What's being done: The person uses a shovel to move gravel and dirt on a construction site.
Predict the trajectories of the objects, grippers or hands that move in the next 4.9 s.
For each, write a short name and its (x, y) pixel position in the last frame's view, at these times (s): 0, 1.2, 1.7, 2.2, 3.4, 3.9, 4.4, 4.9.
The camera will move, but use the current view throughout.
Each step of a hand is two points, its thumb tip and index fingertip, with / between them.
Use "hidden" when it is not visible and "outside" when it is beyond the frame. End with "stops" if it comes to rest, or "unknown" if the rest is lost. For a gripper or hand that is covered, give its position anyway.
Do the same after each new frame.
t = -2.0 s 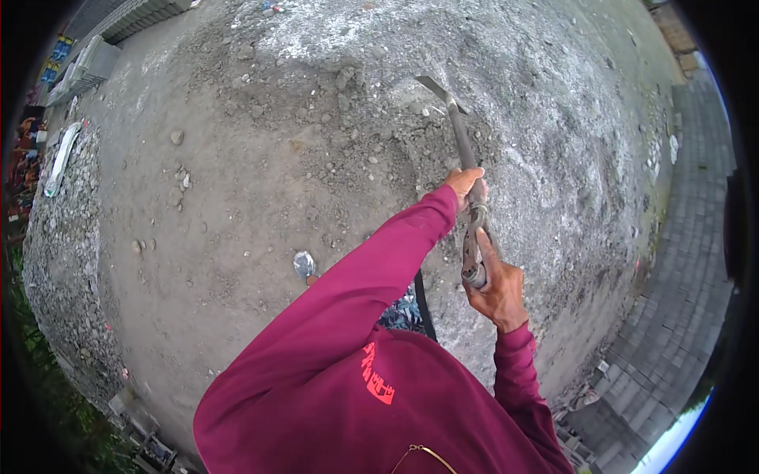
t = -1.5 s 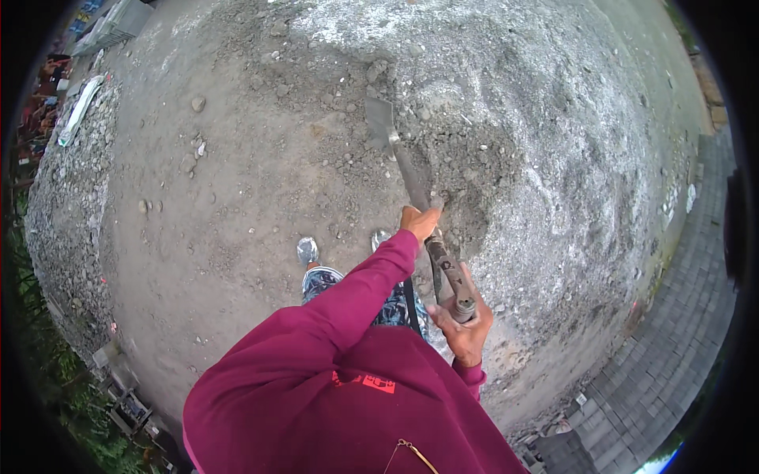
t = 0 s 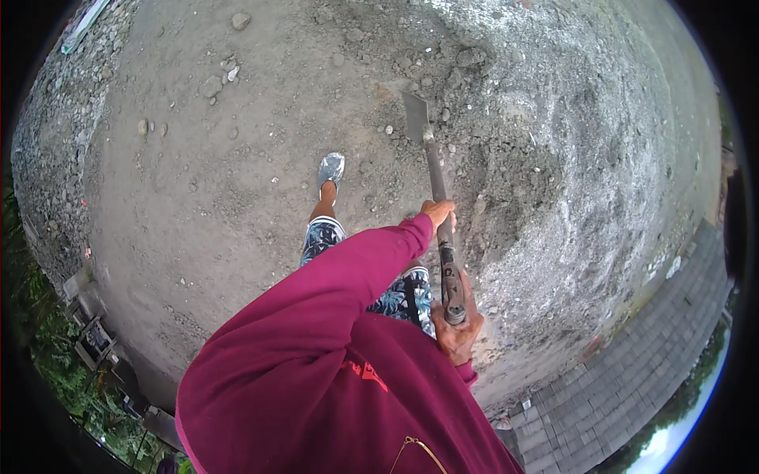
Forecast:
metal shovel with D-grip handle: (439, 192) (320, 110) (293, 92) (322, 101) (437, 174) (474, 114) (495, 52) (476, 104)
left hand: (452, 204)/(452, 213) (354, 133)/(349, 140) (327, 97)/(331, 109) (229, 166)/(234, 171) (456, 163)/(458, 178) (472, 116)/(470, 121) (486, 72)/(487, 78) (471, 96)/(473, 106)
right hand: (435, 305)/(465, 273) (315, 216)/(365, 191) (296, 176)/(334, 137) (338, 160)/(391, 118) (521, 358)/(523, 345) (529, 204)/(523, 213) (607, 116)/(601, 122) (512, 245)/(531, 235)

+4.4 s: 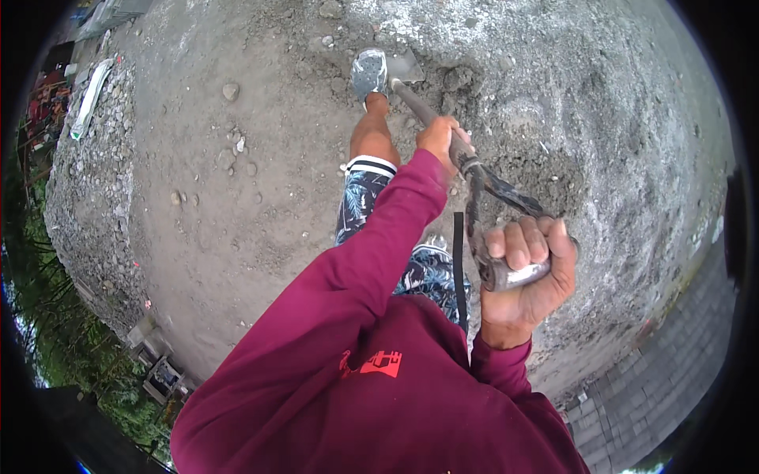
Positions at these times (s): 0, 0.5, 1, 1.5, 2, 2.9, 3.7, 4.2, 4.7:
metal shovel with D-grip handle: (441, 133) (432, 199) (551, 88) (567, 119) (463, 116) (425, 107) (448, 204) (434, 165) (389, 31)
left hand: (453, 133)/(456, 139) (444, 162)/(450, 169) (544, 50)/(544, 59) (551, 55)/(551, 66) (459, 86)/(459, 90) (418, 73)/(420, 79) (441, 157)/(441, 160) (449, 158)/(451, 163) (415, 36)/(418, 35)
right hand: (568, 226)/(553, 243) (435, 370)/(458, 358) (639, 367)/(647, 361) (606, 457)/(620, 445) (551, 279)/(562, 282) (527, 292)/(554, 295) (501, 347)/(506, 347) (500, 245)/(492, 259) (538, 11)/(523, 28)

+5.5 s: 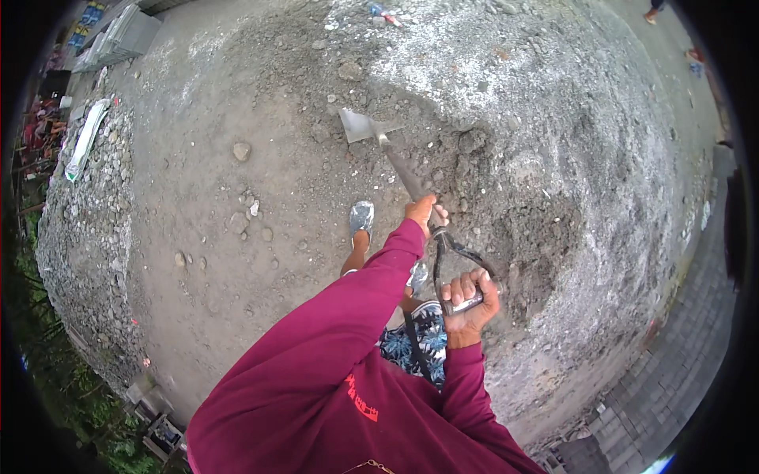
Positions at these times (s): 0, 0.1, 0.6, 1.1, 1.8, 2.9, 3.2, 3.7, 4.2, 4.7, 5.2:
metal shovel with D-grip handle: (419, 196) (422, 193) (418, 201) (419, 205) (411, 195) (419, 165) (408, 198) (426, 188) (400, 163) (396, 188) (396, 191)
left hand: (433, 197)/(434, 200) (430, 193)/(432, 196) (416, 193)/(417, 195) (428, 205)/(428, 210) (425, 214)/(424, 218) (430, 180)/(429, 186) (423, 214)/(415, 219) (441, 203)/(434, 208) (410, 179)/(407, 189) (408, 198)/(395, 198) (397, 160)/(394, 164)
right hand: (488, 277)/(478, 284) (485, 272)/(477, 280) (470, 256)/(466, 263) (466, 278)/(466, 283) (456, 277)/(455, 283) (487, 238)/(485, 245) (457, 283)/(455, 285) (484, 257)/(482, 265) (457, 242)/(454, 254) (443, 267)/(440, 269) (452, 284)/(449, 288)

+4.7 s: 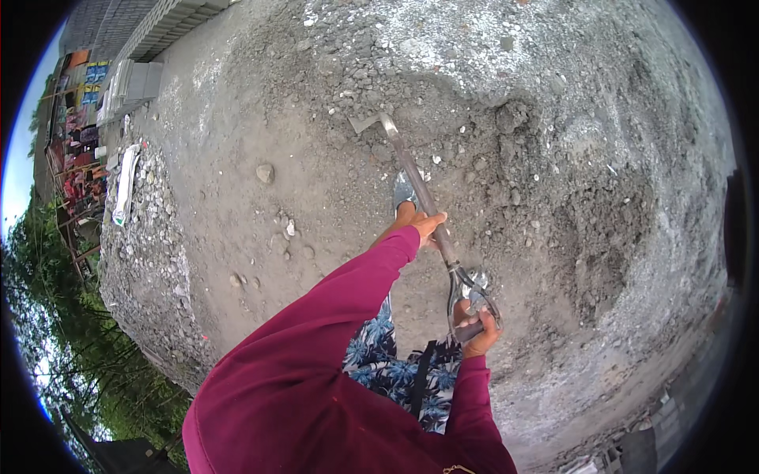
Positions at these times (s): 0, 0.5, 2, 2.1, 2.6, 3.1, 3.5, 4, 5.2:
metal shovel with D-grip handle: (427, 207) (434, 203) outside (333, 451) (375, 396) (442, 337) (381, 177) (364, 288) (390, 240)
left hand: (445, 217)/(432, 215) (432, 164)/(429, 169) (335, 465)/(339, 461) (341, 426)/(344, 422) (389, 345)/(400, 334) (470, 232)/(473, 229) (403, 127)/(407, 132) (388, 247)/(392, 252) (414, 222)/(423, 222)
right hand: (486, 307)/(482, 307) (502, 312)/(500, 317) outside (314, 471)/(307, 465) outside outside (393, 327)/(387, 282) (442, 459)/(480, 428) (436, 335)/(451, 308)

